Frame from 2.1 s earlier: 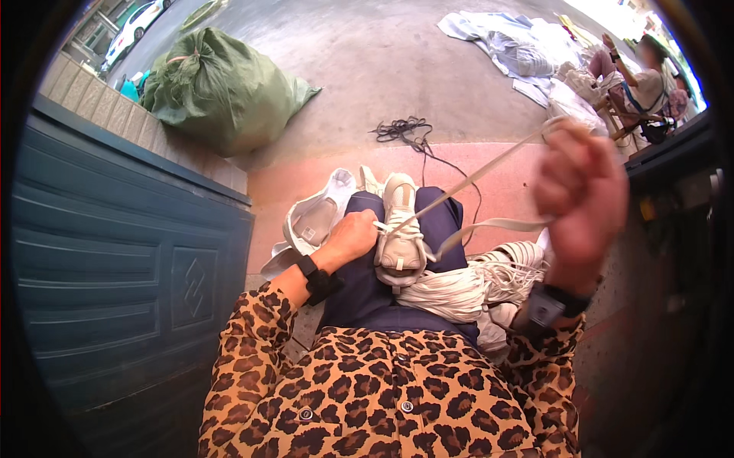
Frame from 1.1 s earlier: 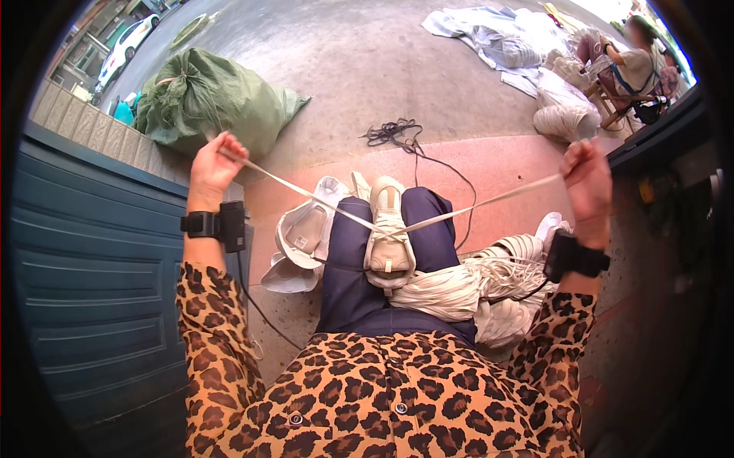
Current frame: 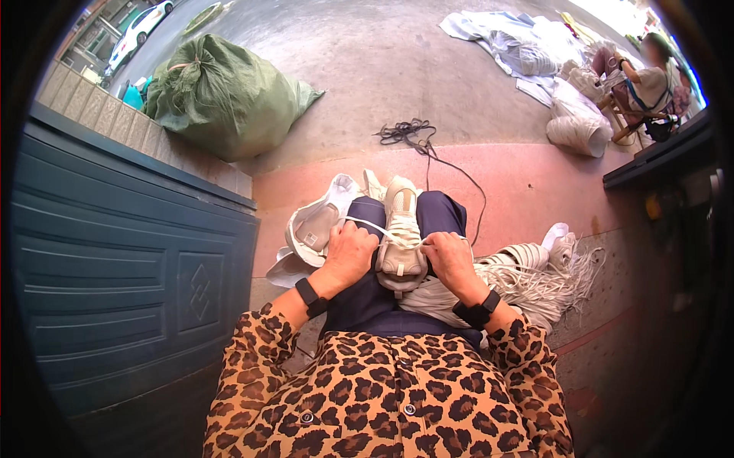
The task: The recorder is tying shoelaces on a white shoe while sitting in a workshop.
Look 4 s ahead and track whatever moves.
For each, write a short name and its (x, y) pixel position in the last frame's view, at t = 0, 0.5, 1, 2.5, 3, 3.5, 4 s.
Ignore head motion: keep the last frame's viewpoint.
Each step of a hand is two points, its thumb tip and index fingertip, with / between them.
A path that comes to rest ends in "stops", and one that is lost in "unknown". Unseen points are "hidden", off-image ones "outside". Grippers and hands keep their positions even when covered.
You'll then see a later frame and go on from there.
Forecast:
white shoe upper: (401, 237) (401, 237) (404, 237) (403, 238) (401, 229) (399, 239) (405, 263)
white shoelace: (401, 240) (400, 239) (406, 239) (406, 248) (390, 238) (394, 237) (424, 241)
left hand: (370, 246)/(370, 248) (388, 255)/(378, 250) (396, 250)/(391, 243) (372, 244)/(377, 233) (363, 247)/(365, 240) (360, 236)/(361, 229) (431, 258)/(441, 244)
right hand: (425, 248)/(429, 246) (422, 255)/(431, 252) (430, 252)/(431, 249) (465, 225)/(464, 221) (394, 255)/(398, 255) (441, 207)/(459, 227) (577, 160)/(561, 194)

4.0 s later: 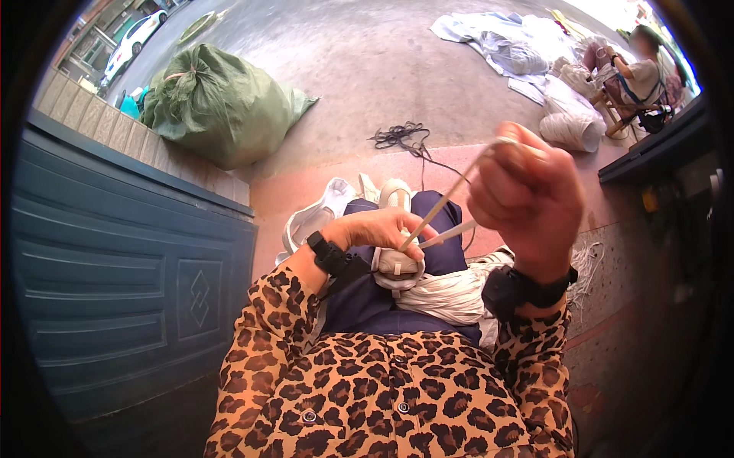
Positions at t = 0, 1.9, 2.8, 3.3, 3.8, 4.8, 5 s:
white shoe upper: (397, 261) (393, 239) (394, 239) (394, 237) (395, 239) stops
white shoelace: (413, 237) (393, 241) (394, 242) (394, 242) (397, 238) (397, 221) (399, 221)
left hand: (424, 256)/(434, 242) (337, 209)/(341, 217) (375, 253)/(371, 254) (365, 259)/(373, 252) (382, 252)/(382, 247) (395, 222)/(394, 221) (395, 215)/(392, 213)
right hand: (554, 145)/(540, 180) (425, 251)/(424, 251) (420, 256)/(425, 255) (426, 256)/(420, 250) (421, 263)/(417, 255) (405, 220)/(405, 218) (409, 211)/(408, 205)

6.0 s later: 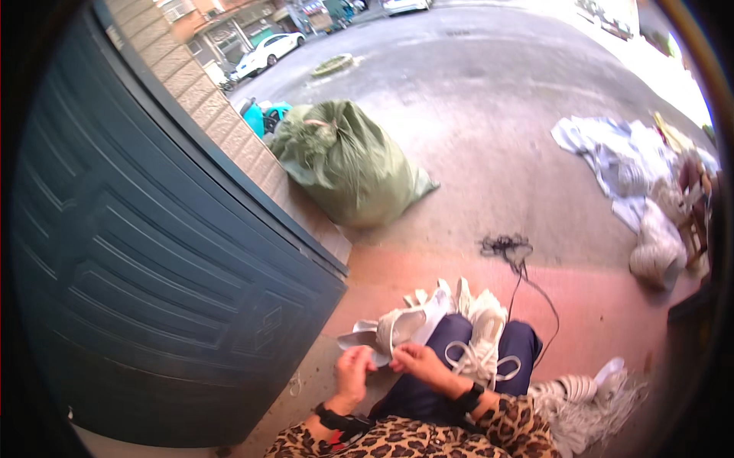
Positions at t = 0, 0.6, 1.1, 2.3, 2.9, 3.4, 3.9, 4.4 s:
stack of white shoe uppers: (404, 327) (403, 335) (409, 344) (487, 352) (478, 339) (472, 325) (472, 324) (477, 328)
left hand: (363, 349)/(367, 351) (378, 346)/(387, 339) (383, 339)/(386, 337) (455, 394)/(469, 378) (459, 369)/(463, 354) (440, 371)/(448, 362) (443, 359)/(452, 341) (453, 359)/(465, 345)
right hand: (394, 354)/(391, 360) (407, 342)/(407, 341) (417, 353)/(409, 350) (524, 349)/(508, 338) (492, 382)/(473, 383) (485, 353)/(472, 357) (485, 349)/(477, 351) (500, 353)/(491, 355)

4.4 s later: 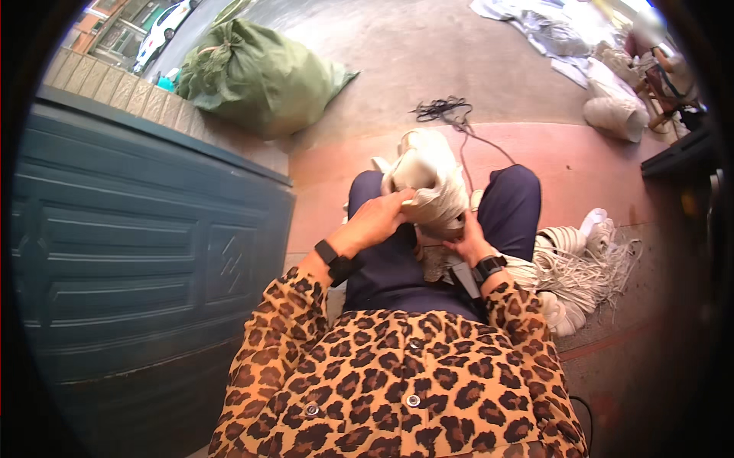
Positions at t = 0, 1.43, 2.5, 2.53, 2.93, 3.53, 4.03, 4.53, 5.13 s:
left hand: (408, 217)/(415, 197) (406, 223)/(417, 213) (415, 214)/(407, 213) (415, 215)/(407, 214) (422, 221)/(415, 220) (386, 220)/(389, 209) (606, 421)/(432, 382) (425, 223)/(426, 215) (455, 251)/(454, 250)
right hand: (464, 209)/(457, 216) (441, 221)/(431, 222) (452, 221)/(453, 211) (452, 222)/(452, 212) (456, 227)/(456, 215) (466, 180)/(464, 170) (489, 235)/(490, 232) (491, 252)/(484, 243) (486, 253)/(480, 243)

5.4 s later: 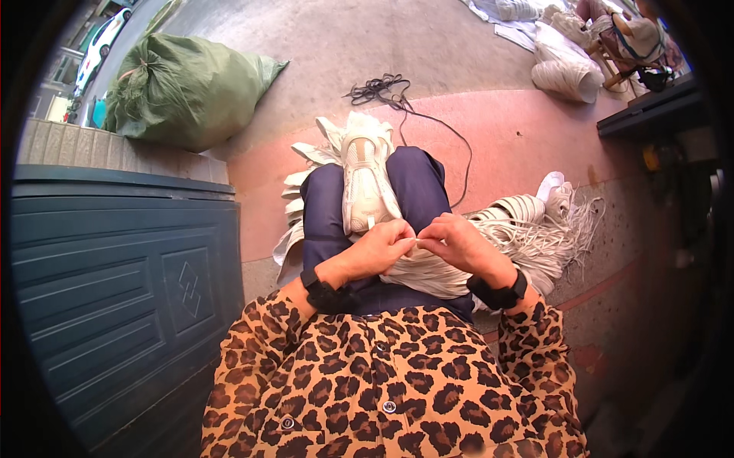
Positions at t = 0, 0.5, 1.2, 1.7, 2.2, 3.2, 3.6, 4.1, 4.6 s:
white shoelace: (415, 240) (417, 189) (399, 201) (378, 198) (368, 171) stops
left hand: (415, 243)/(413, 247) (380, 213)/(385, 225) (413, 217)/(416, 223) (376, 188)/(376, 196) (364, 189)/(354, 177) stops
right hand: (423, 244)/(424, 243) (464, 177)/(468, 175) (402, 194)/(397, 190) (379, 207)/(379, 207) (382, 170)/(387, 173) (377, 165)/(383, 171) (381, 168)/(387, 171) (381, 167)/(388, 175) (378, 173)/(379, 172)

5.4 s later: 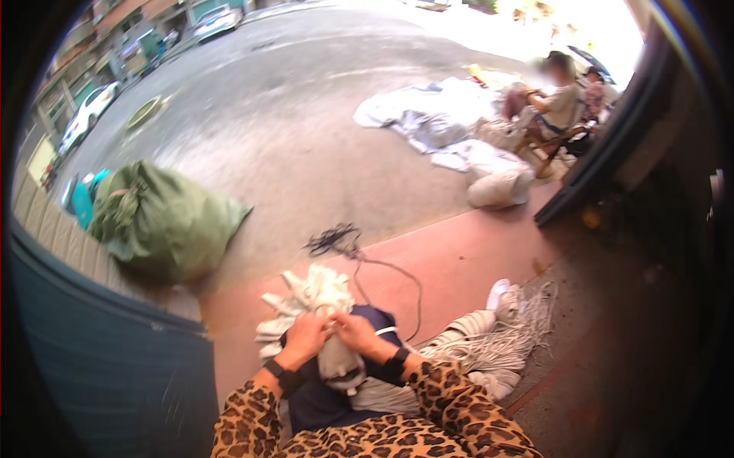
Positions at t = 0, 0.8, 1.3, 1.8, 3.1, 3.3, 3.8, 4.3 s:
stack of white shoe uppers: (338, 353) (336, 344) (336, 344) (336, 344) (338, 343) (340, 344) (339, 335) (342, 342)
white shoelace: (330, 322) (329, 332) (329, 353) (336, 327) (334, 323) (340, 324) (346, 320) (341, 323)
left hand: (328, 334)/(326, 326) (139, 311)/(135, 310) unknown
right hand: (334, 324)/(331, 317) (391, 348)/(388, 340) (605, 269)/(606, 268) (471, 288)/(469, 279) (342, 335)/(348, 326) (349, 332)/(350, 326) (354, 334)/(347, 324) (578, 330)/(579, 328)

